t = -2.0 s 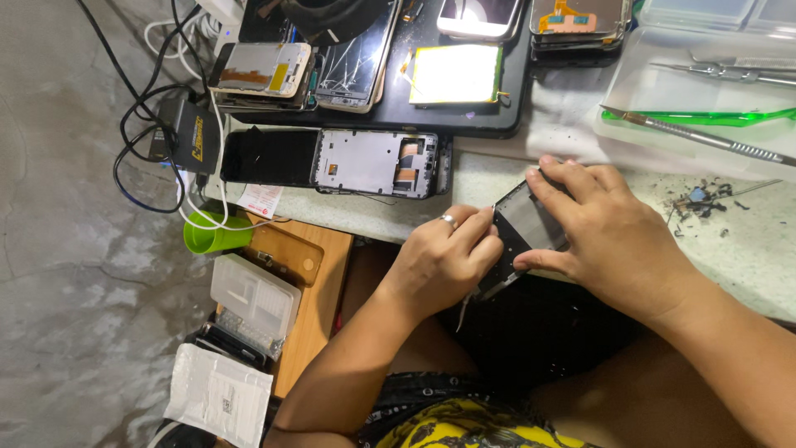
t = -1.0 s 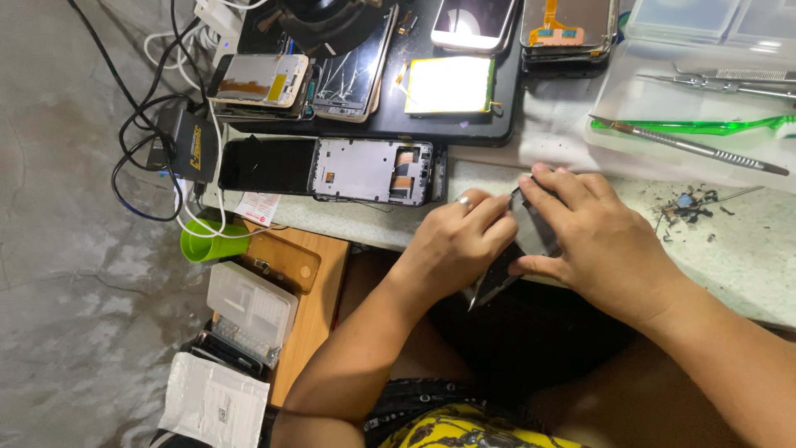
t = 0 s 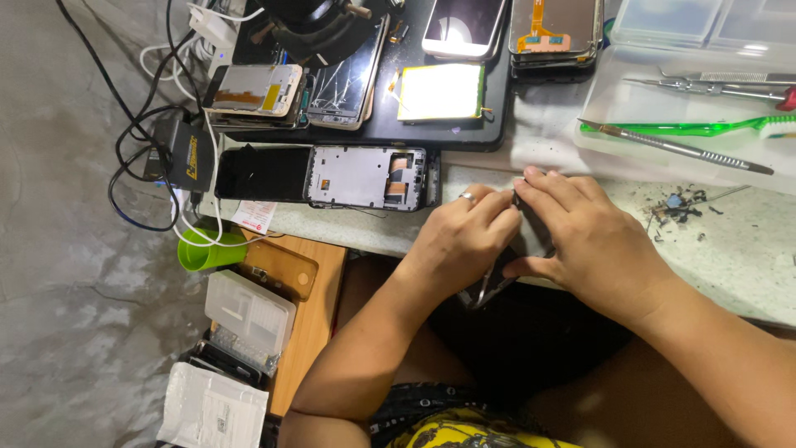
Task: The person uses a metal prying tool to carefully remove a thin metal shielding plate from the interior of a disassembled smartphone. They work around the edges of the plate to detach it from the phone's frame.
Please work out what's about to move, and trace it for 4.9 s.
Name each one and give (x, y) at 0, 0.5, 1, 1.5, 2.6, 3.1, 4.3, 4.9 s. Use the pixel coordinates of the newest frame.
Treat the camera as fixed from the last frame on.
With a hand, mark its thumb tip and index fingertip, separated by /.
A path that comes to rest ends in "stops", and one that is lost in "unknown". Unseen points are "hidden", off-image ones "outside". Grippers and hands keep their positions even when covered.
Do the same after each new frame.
phone frame with grey and black plate: (525, 244) (503, 245) (510, 245) (516, 247) (510, 245) (505, 243) (509, 243) (500, 244)
metal prying tool: (485, 281) (429, 317) (454, 300) (472, 292) (464, 280) (410, 326) (450, 304) (428, 279)
left hand: (502, 229)/(506, 219) (451, 269)/(455, 257) (481, 250)/(483, 235) (497, 235)/(496, 227) (482, 243)/(484, 229) (447, 269)/(449, 259) (477, 258)/(486, 242) (460, 258)/(454, 244)
right hand: (514, 274)/(522, 180) (514, 273)/(508, 200) (512, 274)/(523, 182) (516, 275)/(530, 179) (513, 275)/(512, 195) (512, 272)/(498, 205) (515, 275)/(516, 193) (497, 254)/(505, 190)

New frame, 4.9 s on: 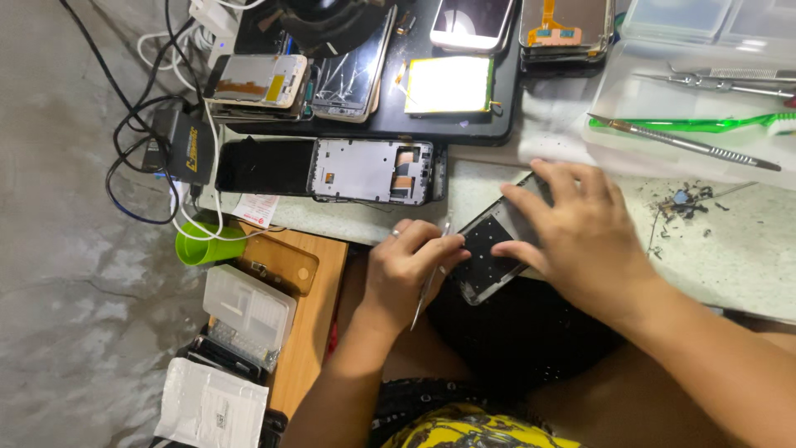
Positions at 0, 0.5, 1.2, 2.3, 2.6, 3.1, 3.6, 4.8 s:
metal prying tool: (430, 274) (428, 264) (429, 266) (429, 271) (449, 268) (453, 282) (455, 284) (475, 276)
left hand: (462, 253)/(457, 239) (465, 254)/(454, 242) (466, 255)/(455, 243) (449, 249)/(455, 230) (473, 247)/(485, 225) (470, 246)/(480, 231) (470, 249)/(484, 228) (504, 224)/(508, 207)
right hand: (499, 249)/(508, 186) (486, 214)/(490, 206) (510, 197)/(510, 195) (536, 263)/(526, 218) (542, 249)/(520, 208) (535, 267)/(522, 206) (535, 262)/(520, 208) (531, 254)/(521, 207)

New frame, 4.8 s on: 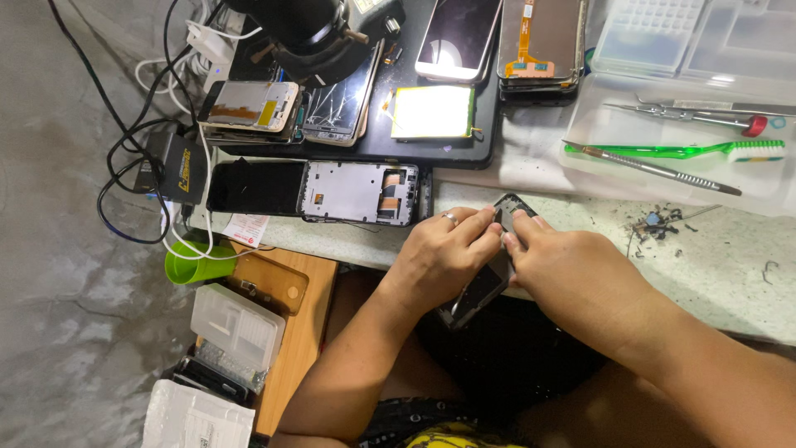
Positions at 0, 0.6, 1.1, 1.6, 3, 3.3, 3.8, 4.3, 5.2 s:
metal prying tool: (463, 295) (462, 295) (454, 282) (456, 300) (451, 311) (447, 308) (453, 313) stops
left hand: (490, 244)/(493, 227) (481, 248)/(489, 232) (478, 247)/(484, 229) (477, 252)/(484, 236) (470, 253)/(476, 244) (474, 252)/(479, 237) (473, 256)/(478, 246) stops
right hand: (517, 272)/(507, 227) (522, 279)/(514, 230) (535, 269)/(511, 227) (535, 272)/(514, 227) (520, 278)/(509, 230) (518, 283)/(509, 231) (518, 283)/(509, 231) (526, 271)/(508, 232) (531, 273)/(513, 231)

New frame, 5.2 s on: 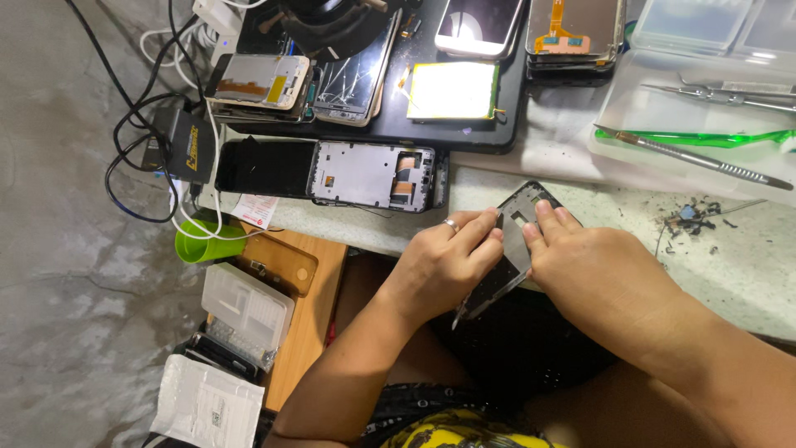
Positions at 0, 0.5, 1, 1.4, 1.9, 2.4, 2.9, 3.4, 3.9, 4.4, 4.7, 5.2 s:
phone frame with grey and black plate: (511, 253) (508, 252) (504, 253) (502, 251) (504, 253) (505, 252) (495, 249) (510, 254) (509, 253) (504, 256) (499, 259) (516, 248)
metal prying tool: (464, 304) (463, 301) (477, 257) (477, 247) (484, 240) (477, 252) (450, 282) (451, 279) (446, 265) stops
left hand: (489, 244)/(490, 237) (489, 242)/(494, 231) (502, 228)/(498, 224) (499, 222)/(496, 214) (507, 219)/(503, 212) (503, 213)/(497, 212) (482, 229)/(482, 222) (491, 257)/(493, 244) (486, 254)/(490, 240) (488, 251)/(490, 237) (488, 248)/(490, 235) (493, 246)/(493, 234)
right hand: (546, 263)/(530, 219) (544, 260)/(529, 217) (549, 254)/(531, 221) (544, 253)/(529, 219) (546, 251)/(527, 215) (547, 258)/(527, 218) (529, 265)/(523, 220) (513, 209)/(512, 187) (522, 201)/(518, 197) (529, 208)/(529, 211) (520, 207)/(524, 211) (548, 191)/(550, 186)

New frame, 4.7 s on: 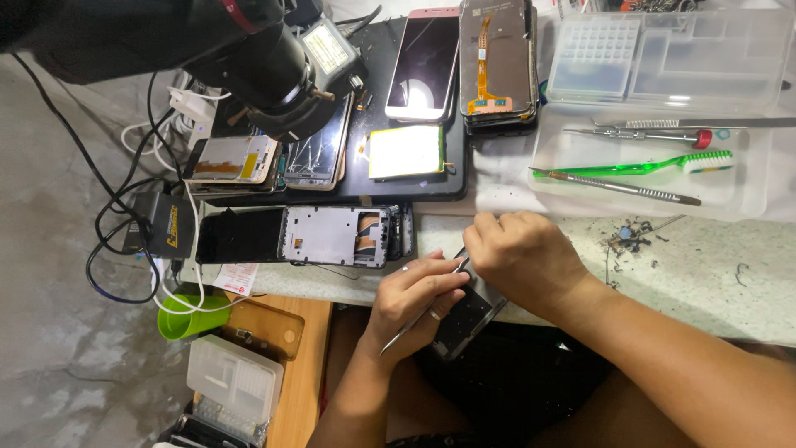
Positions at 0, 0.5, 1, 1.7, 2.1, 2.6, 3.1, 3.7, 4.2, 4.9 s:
phone frame with grey and black plate: (478, 296) (492, 283) (491, 283) (485, 290) (487, 286) (489, 284) (489, 285) (482, 286) stops
metal prying tool: (425, 307) (429, 307) (428, 307) (429, 308) (430, 306) (427, 307) (427, 307) (432, 314) (442, 331) (439, 331)
left hand: (464, 287)/(464, 274) (469, 285)/(467, 273) (467, 284)/(466, 272) (467, 285)/(465, 273) (468, 284)/(467, 273) (469, 285)/(466, 272) (471, 287)/(468, 272) (458, 283)/(466, 271) (451, 299)/(468, 272) (456, 289)/(459, 276)
right hand: (490, 244)/(494, 247) (512, 226)/(513, 222) (502, 235)/(499, 220) (487, 232)/(490, 231) (499, 217)/(496, 217) (591, 203)/(595, 200) (583, 221)/(598, 213) (503, 306)/(479, 230) (503, 315)/(472, 236) (506, 313)/(473, 232)

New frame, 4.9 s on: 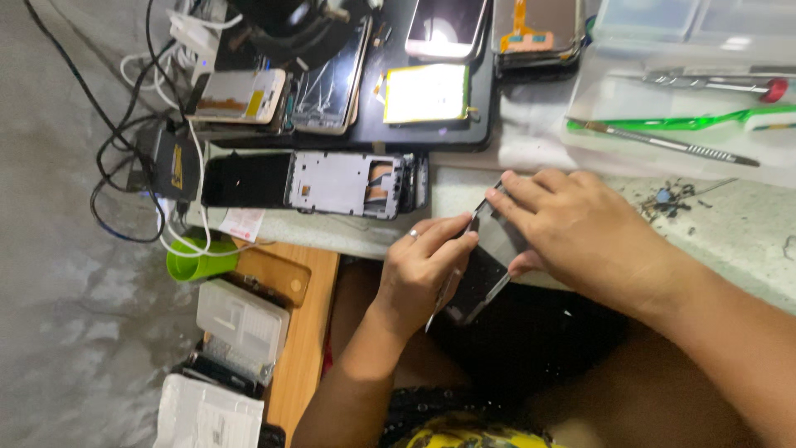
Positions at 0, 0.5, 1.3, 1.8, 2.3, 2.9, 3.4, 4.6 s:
metal prying tool: (445, 289) (448, 291) (463, 299) (460, 302) (455, 292) (468, 265) (469, 278) (461, 278)
left hand: (465, 248)/(470, 235) (467, 252)/(477, 235) (474, 243)/(484, 225) (475, 243)/(484, 225) (480, 229)/(474, 228) (493, 212)/(484, 212) (490, 223)/(485, 214) (483, 225)/(484, 213)
right hand: (515, 275)/(488, 190) (520, 275)/(507, 190) (518, 277)/(499, 190) (516, 278)/(502, 193) (517, 278)/(510, 197) (518, 273)/(508, 190) (519, 272)/(508, 191) (518, 279)/(498, 197)

